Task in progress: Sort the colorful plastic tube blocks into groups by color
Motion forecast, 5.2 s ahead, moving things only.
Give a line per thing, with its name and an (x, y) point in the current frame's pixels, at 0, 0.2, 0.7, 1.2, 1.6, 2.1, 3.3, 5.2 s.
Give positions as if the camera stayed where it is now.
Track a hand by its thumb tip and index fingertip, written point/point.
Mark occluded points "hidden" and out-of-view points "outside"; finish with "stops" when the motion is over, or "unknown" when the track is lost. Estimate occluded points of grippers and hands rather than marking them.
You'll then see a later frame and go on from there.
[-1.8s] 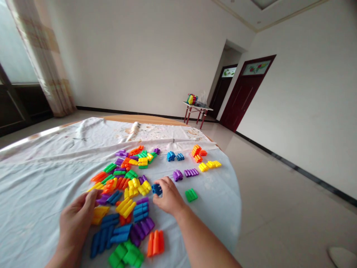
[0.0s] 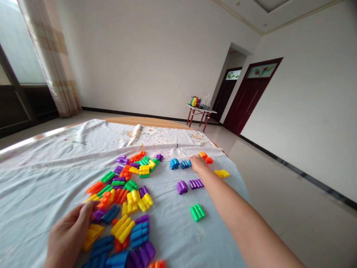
yellow tube block: (144, 170) (144, 170) (144, 170) (144, 170) (144, 170) (144, 170) (158, 188) (211, 176)
right hand: (194, 162)/(190, 162) (193, 163)/(188, 163) (190, 160)/(184, 156) (155, 189)/(148, 187) (173, 173)/(171, 171) (175, 171)/(171, 168) (156, 193)/(159, 186) (145, 241)/(143, 223)

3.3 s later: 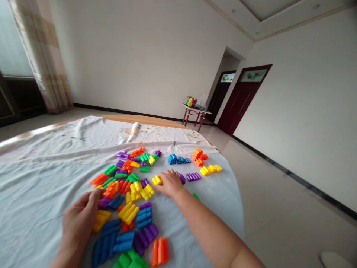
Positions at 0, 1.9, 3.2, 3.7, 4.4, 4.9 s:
yellow tube block: (157, 180) (205, 170) stops
pile of colorful tube blocks: (127, 208) (127, 208) (133, 189) (134, 188) (127, 215) (123, 219)
left hand: (101, 192)/(102, 194) (95, 198)/(99, 198) (153, 165)/(151, 152) (150, 167)/(148, 162) (133, 206)/(136, 195) (105, 191)/(109, 188)
right hand: (156, 185)/(159, 179) (149, 223)/(146, 208) (154, 213)/(149, 203) (152, 213)/(149, 204) (151, 212)/(150, 205) (152, 214)/(150, 202)

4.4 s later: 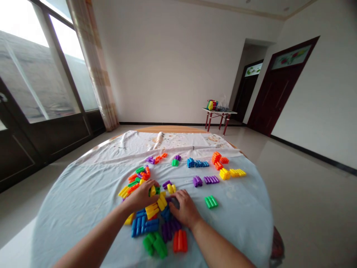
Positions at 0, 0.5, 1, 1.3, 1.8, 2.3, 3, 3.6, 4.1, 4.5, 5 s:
green tube block: hidden hidden hidden hidden hidden (166, 187) (166, 187) (170, 193) (176, 188) (172, 192) (188, 204)
pile of colorful tube blocks: (153, 205) (151, 208) (152, 209) (151, 209) (145, 206) (152, 205) (154, 203) (156, 198) (157, 201) (152, 202) (152, 202)
left hand: (157, 197)/(160, 190) (139, 184)/(141, 183) (140, 178)/(144, 177) (126, 185)/(130, 181) (119, 187)/(126, 184) (119, 188)/(126, 187) (121, 189)/(127, 189) (167, 206)/(165, 201) (164, 208)/(161, 206) (140, 185)/(142, 186) (116, 191)/(120, 188)
right hand: (171, 205)/(170, 199) (171, 206)/(169, 196) (167, 214)/(166, 197) (169, 211)/(164, 199) (140, 225)/(141, 211) (169, 197)/(166, 183) (174, 192)/(175, 175) (171, 197)/(172, 188) (179, 187)/(178, 184) (177, 187)/(177, 185) (190, 194)/(184, 191)

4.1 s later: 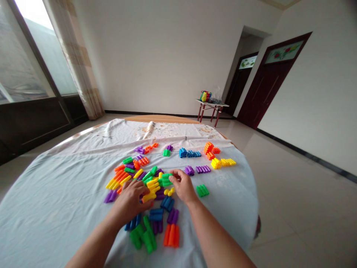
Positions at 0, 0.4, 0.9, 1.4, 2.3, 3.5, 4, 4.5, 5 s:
green tube block: (166, 179) (162, 183) (179, 195) (183, 191) (202, 190) (209, 185) stops
green tube block: (202, 191) (202, 191) (202, 191) (205, 190) (210, 188) (217, 184) (219, 184) (210, 182) (210, 183)
pile of colorful tube blocks: (146, 192) (138, 196) stops
left hand: (153, 199)/(150, 197) (126, 177)/(129, 177) (98, 183)/(103, 181) stops
right hand: (170, 178)/(169, 175) (168, 178)/(168, 175) (181, 184)/(175, 181) (185, 195)/(180, 184) (210, 197)/(202, 182) (217, 191)/(210, 181) (223, 188)/(213, 179) (212, 191)/(203, 179) (213, 190)/(204, 181)

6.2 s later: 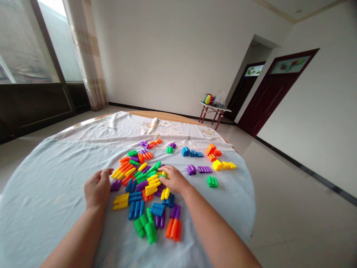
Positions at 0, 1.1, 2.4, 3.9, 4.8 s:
green tube block: hidden (157, 182) (157, 182) (178, 185) (178, 191)
right hand: (161, 178)/(157, 170) (179, 177)/(172, 173) (164, 180)/(158, 179) (179, 194)/(175, 180) (177, 196)/(172, 185)

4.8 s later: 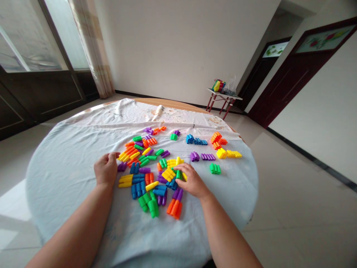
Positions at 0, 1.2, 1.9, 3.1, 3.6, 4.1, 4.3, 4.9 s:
green tube block: (178, 175) (200, 176) (209, 167) stops
orange tube block: (175, 208) (175, 208) (175, 208) (175, 208) (172, 188) (171, 177) (171, 173) hidden
pile of colorful tube blocks: (148, 175) (148, 175) (148, 175) (148, 175) (148, 175) (145, 173) (145, 170) (145, 162)
right hand: (178, 180)/(174, 169) (201, 180)/(196, 171) (211, 172)/(203, 164) (171, 185)/(175, 174) (168, 201)/(170, 177) (149, 209)/(152, 179) (142, 217)/(139, 193) (172, 161)/(170, 153)

